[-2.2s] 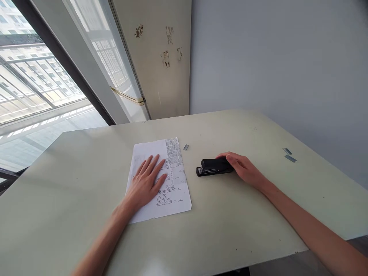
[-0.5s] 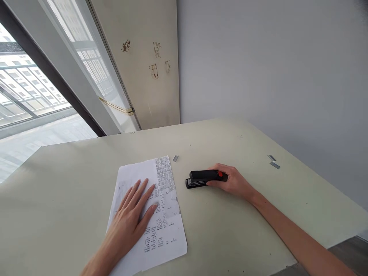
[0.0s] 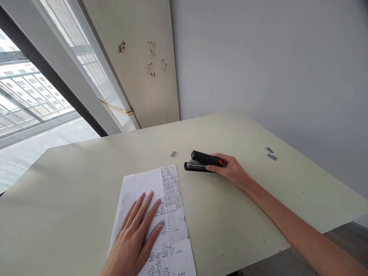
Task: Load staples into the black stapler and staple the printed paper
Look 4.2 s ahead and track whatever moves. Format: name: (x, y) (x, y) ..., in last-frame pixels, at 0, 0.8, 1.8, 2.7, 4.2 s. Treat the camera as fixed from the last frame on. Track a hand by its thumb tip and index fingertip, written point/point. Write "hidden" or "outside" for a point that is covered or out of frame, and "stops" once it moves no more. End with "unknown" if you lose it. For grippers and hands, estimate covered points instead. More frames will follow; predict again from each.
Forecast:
black stapler: (205, 162) (221, 140) (183, 165) (181, 172) (187, 171)
printed paper: (152, 222) (245, 181) (245, 176) stops
longer strip of staples: hidden hidden hidden (169, 186) (150, 177)
left hand: (158, 227)/(160, 201) (249, 172)/(245, 161) (151, 167)/(156, 175) (138, 159)/(145, 165) (145, 163)/(151, 163)
right hand: (206, 167)/(205, 162) (224, 143)/(225, 141) (182, 169)/(184, 164) (190, 158)/(186, 162) (183, 165)/(187, 165)

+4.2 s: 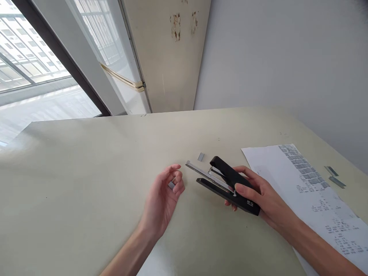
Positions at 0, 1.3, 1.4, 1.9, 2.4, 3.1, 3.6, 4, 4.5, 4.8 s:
black stapler: (229, 186) (193, 159) (178, 155) (157, 145) stops
printed paper: (305, 203) (305, 203) (305, 203) (305, 203) (305, 203) (305, 203) (305, 203) (296, 198) (295, 218) (277, 235)
longer strip of staples: (171, 185) (172, 182) (173, 182) (174, 179) (177, 179) (268, 180) (350, 181) stops
left hand: (170, 168)/(178, 169) (152, 167)/(166, 164) (150, 167)/(166, 165) (148, 165)/(168, 164) (150, 165)/(177, 160) (155, 161)/(169, 152) (158, 161)/(166, 152) (157, 161)/(166, 153) (159, 161)/(168, 156) (180, 169)/(188, 169)
right hand: (232, 182)/(227, 176) (193, 165)/(191, 154) (178, 159)/(176, 149) (167, 151)/(167, 142) (171, 193)/(164, 188) (357, 175)/(347, 172) outside/(364, 195) (317, 213)/(309, 186) (295, 228)/(295, 197) (277, 257)/(278, 221)

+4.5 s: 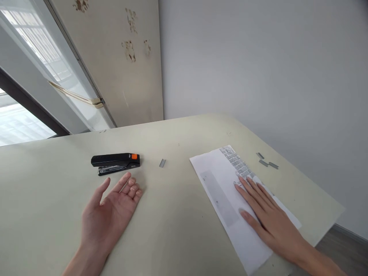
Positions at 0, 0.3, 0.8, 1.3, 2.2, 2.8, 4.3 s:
black stapler: (116, 163) (116, 163) (116, 163) (116, 163) (128, 161) (201, 181) (199, 183)
printed paper: (240, 204) (224, 223) (157, 254) outside (123, 262) stops
left hand: (114, 181)/(124, 174) (133, 184)/(142, 183) (175, 231)/(175, 207) (133, 236)/(148, 216) (135, 165)/(132, 155) (206, 184)/(207, 176) (183, 193)/(181, 190)
right hand: (242, 213)/(237, 186) (230, 243)/(222, 210) outside/(162, 251) (181, 185)/(176, 188) (192, 166)/(186, 167) (203, 156)/(199, 157) (200, 165)/(195, 172)

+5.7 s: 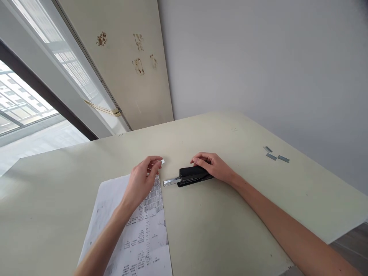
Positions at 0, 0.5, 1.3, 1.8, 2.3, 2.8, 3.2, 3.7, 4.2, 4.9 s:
black stapler: (195, 176) (195, 175) (193, 182) (190, 189) (188, 192) (188, 193) (191, 192) (190, 196) (182, 200) (183, 202)
printed paper: (130, 228) (130, 228) (130, 228) (130, 228) (134, 231) (138, 234) (150, 230) (149, 238) (153, 235) (153, 238)
short strip of staples: (162, 162) (167, 181) (175, 199) hidden hidden hidden hidden hidden hidden hidden
left hand: (160, 162)/(162, 161) (169, 183)/(172, 180) (173, 207)/(172, 202) (183, 197)/(177, 194) (159, 180)/(157, 171) (151, 173)/(145, 180) (158, 166)/(151, 176) (168, 227)/(171, 213) (183, 241)/(185, 211) (185, 242)/(186, 211)
right hand: (193, 159)/(192, 166) (193, 159)/(192, 166) (191, 157)/(188, 166) (185, 165)/(183, 175) (184, 173)/(185, 180) (184, 174)/(184, 181) (184, 176)/(184, 182) (177, 171)/(178, 172) (166, 187)/(165, 179) (168, 188)/(168, 181)

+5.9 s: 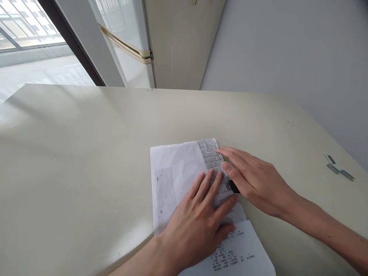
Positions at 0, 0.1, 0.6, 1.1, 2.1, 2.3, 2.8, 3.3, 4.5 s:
black stapler: (235, 186) (235, 186) (236, 186) (238, 185) (248, 150) (253, 146) (293, 130) (296, 131) (214, 155)
printed paper: (199, 209) (200, 209) (198, 210) (201, 210) (184, 203) (187, 199) (282, 176) (295, 181) (295, 181)
left hand: (230, 224)/(237, 197) (230, 224)/(236, 196) (235, 226)/(234, 193) (230, 225)/(236, 198) (179, 190)/(185, 163) (182, 201)/(192, 170) (280, 167)/(287, 149) (296, 211)/(299, 191) (186, 151)/(186, 158)
right hand: (225, 164)/(216, 153) (226, 164)/(216, 153) (220, 168)/(209, 149) (229, 163)/(216, 145) (248, 155)/(246, 145) (254, 150)/(251, 143) (293, 135)/(293, 127) (298, 137)/(295, 128) (235, 144)/(219, 145)

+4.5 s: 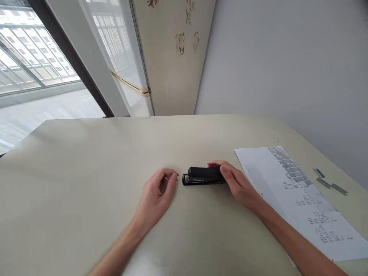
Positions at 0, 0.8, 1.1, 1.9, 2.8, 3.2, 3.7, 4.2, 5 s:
black stapler: (204, 176) (205, 176) (204, 177) (208, 198) (211, 183) (206, 179) (181, 154) (171, 144) (171, 144)
short strip of staples: hidden (176, 178) (176, 179) hidden hidden (163, 183) (162, 189) (161, 189) hidden
left hand: (176, 175)/(178, 181) (151, 163)/(156, 160) (151, 161)/(158, 162) (163, 168)/(177, 168) (179, 180)/(183, 168) (176, 177)/(178, 172) (156, 173)/(164, 168) (151, 172)/(163, 168) (158, 167)/(171, 161)
right hand: (220, 167)/(208, 167) (222, 164)/(211, 163) (220, 166)/(211, 164) (208, 186)/(201, 185) (211, 177)/(208, 171) (209, 181)/(209, 171) (182, 158)/(183, 150) (166, 181)/(168, 173) (316, 175)/(315, 179)

